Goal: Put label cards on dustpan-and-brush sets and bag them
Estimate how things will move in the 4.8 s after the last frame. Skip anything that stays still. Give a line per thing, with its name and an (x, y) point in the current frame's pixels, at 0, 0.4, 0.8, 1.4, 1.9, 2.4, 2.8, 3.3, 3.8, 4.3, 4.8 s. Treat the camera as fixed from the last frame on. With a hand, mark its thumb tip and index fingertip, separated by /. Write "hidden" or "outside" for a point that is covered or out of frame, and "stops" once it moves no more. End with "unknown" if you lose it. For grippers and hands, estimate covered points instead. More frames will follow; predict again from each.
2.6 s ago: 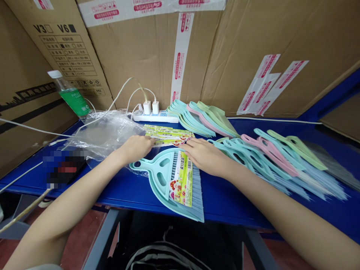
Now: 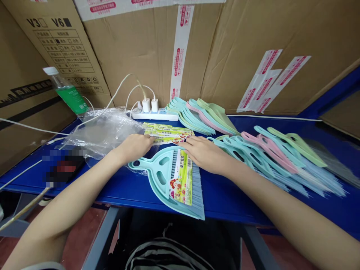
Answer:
left hand: (149, 144)/(150, 144) (149, 144)/(150, 145) (150, 144)/(151, 144) (149, 145)/(151, 143) (149, 145)/(151, 143) (149, 145)/(152, 143) (149, 145)/(151, 144) (148, 145)/(151, 143) (148, 145)/(151, 143) (148, 139)/(148, 140) (147, 143)/(140, 145)
right hand: (186, 151)/(175, 147) (186, 151)/(175, 147) (186, 151)/(175, 146) (186, 151)/(175, 146) (187, 151)/(176, 146) (186, 151)/(176, 147) (188, 145)/(176, 143) (178, 158)/(173, 153) (179, 159)/(173, 153) (185, 154)/(179, 143) (185, 145)/(186, 153)

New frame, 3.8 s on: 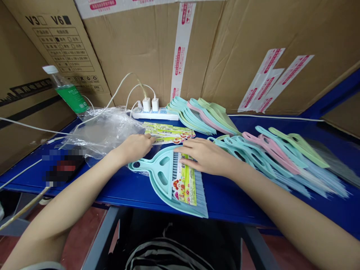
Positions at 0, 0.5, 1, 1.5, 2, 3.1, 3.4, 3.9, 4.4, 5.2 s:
mint dustpan-and-brush set with label card: (175, 177) (175, 177) (175, 177) (179, 168) (179, 161) (175, 159) (177, 162) (173, 162) (170, 155) (164, 152)
clear plastic bag: hidden (117, 147) (115, 147) (121, 153) (125, 155) (139, 158) (141, 160) (148, 162) (152, 156) (161, 156)
left hand: (149, 145)/(151, 143) (148, 139)/(148, 140) (147, 143)/(140, 145) (140, 139)/(135, 147) (139, 141)/(133, 146) (138, 137)/(141, 143) (145, 142)/(143, 146) (144, 144)/(142, 147) (140, 140)/(140, 145) (135, 135)/(134, 141)
right hand: (179, 159)/(174, 153) (185, 154)/(179, 143) (186, 145)/(186, 153) (195, 136)/(195, 142) (197, 135)/(197, 140) (196, 134)/(196, 139) (195, 136)/(195, 141) (191, 137)/(192, 142) (187, 145)/(183, 124) (185, 158)/(187, 127)

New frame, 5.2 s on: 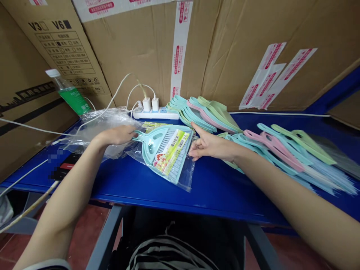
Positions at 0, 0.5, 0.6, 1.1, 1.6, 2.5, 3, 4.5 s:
mint dustpan-and-brush set with label card: (164, 151) (161, 156) (161, 158) (161, 156) (161, 156) (163, 157) (164, 155) (170, 153)
clear plastic bag: (161, 155) (164, 163) (163, 165) (165, 166) (165, 165) (166, 166) (168, 164) (169, 161)
left hand: (136, 135)/(135, 141) (134, 137)/(135, 142) (135, 136)/(137, 140) (137, 131)/(138, 132) (139, 133)/(139, 134) (140, 131)/(142, 130) (146, 136)/(155, 129) (162, 139)/(165, 135)
right hand: (185, 156)/(187, 125) (194, 166)/(179, 137) (196, 170)/(178, 143) (187, 150)/(180, 148) (189, 150)/(190, 154) (195, 146)/(195, 154) (199, 159)/(207, 158) (193, 167)/(206, 162)

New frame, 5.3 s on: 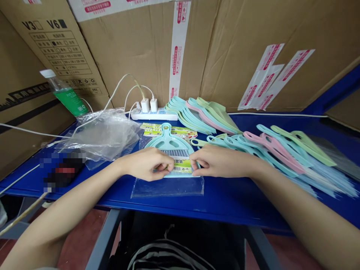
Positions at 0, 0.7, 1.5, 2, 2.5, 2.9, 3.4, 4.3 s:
left hand: (164, 173)/(166, 178) (164, 169)/(162, 175) (159, 184)/(157, 181) (154, 178)/(158, 180) (154, 175)/(156, 177) (151, 175)/(154, 178) (147, 174)/(150, 179) (150, 206)/(151, 180)
right hand: (193, 174)/(200, 174) (182, 169)/(183, 171) (193, 172)/(197, 177) (198, 175)/(200, 179) (196, 172)/(200, 176) (191, 170)/(195, 173) (189, 173)/(192, 170) (189, 176)/(191, 170)

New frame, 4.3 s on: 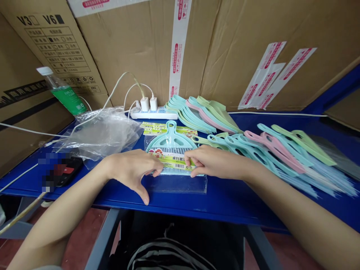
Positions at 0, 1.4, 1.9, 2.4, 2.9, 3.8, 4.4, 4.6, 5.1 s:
left hand: (150, 206)/(152, 180) (157, 172)/(159, 178) (163, 163)/(157, 169) (160, 170)/(155, 173) (160, 164)/(156, 169) (159, 163)/(155, 167) stops
right hand: (190, 176)/(192, 169) (191, 174)/(191, 171) (192, 175)/(191, 171) (190, 175)/(191, 171) (191, 174)/(190, 172) (191, 165)/(193, 171) (187, 165)/(192, 169) (187, 165)/(193, 169) (187, 162)/(188, 167)

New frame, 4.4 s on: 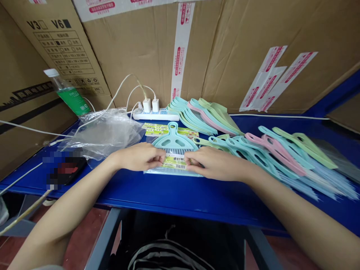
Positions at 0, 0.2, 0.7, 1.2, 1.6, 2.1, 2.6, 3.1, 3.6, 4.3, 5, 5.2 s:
left hand: (160, 164)/(157, 168) (160, 163)/(157, 167) (160, 162)/(159, 166) (160, 160)/(159, 163) (157, 159)/(155, 160) (149, 160)/(152, 160) (148, 160)/(150, 163) (147, 159)/(153, 162) (145, 158)/(152, 162) (147, 157)/(150, 161) (159, 170)/(174, 173) (157, 166)/(170, 169)
right hand: (189, 166)/(194, 170) (188, 166)/(194, 170) (189, 163)/(189, 168) (191, 163)/(182, 161) (193, 164)/(184, 163) (200, 165)/(193, 168) (202, 165)/(200, 171) (201, 165)/(200, 171) (204, 164)/(201, 171) (177, 173)/(164, 163) (181, 174)/(172, 168) (182, 175)/(170, 167)

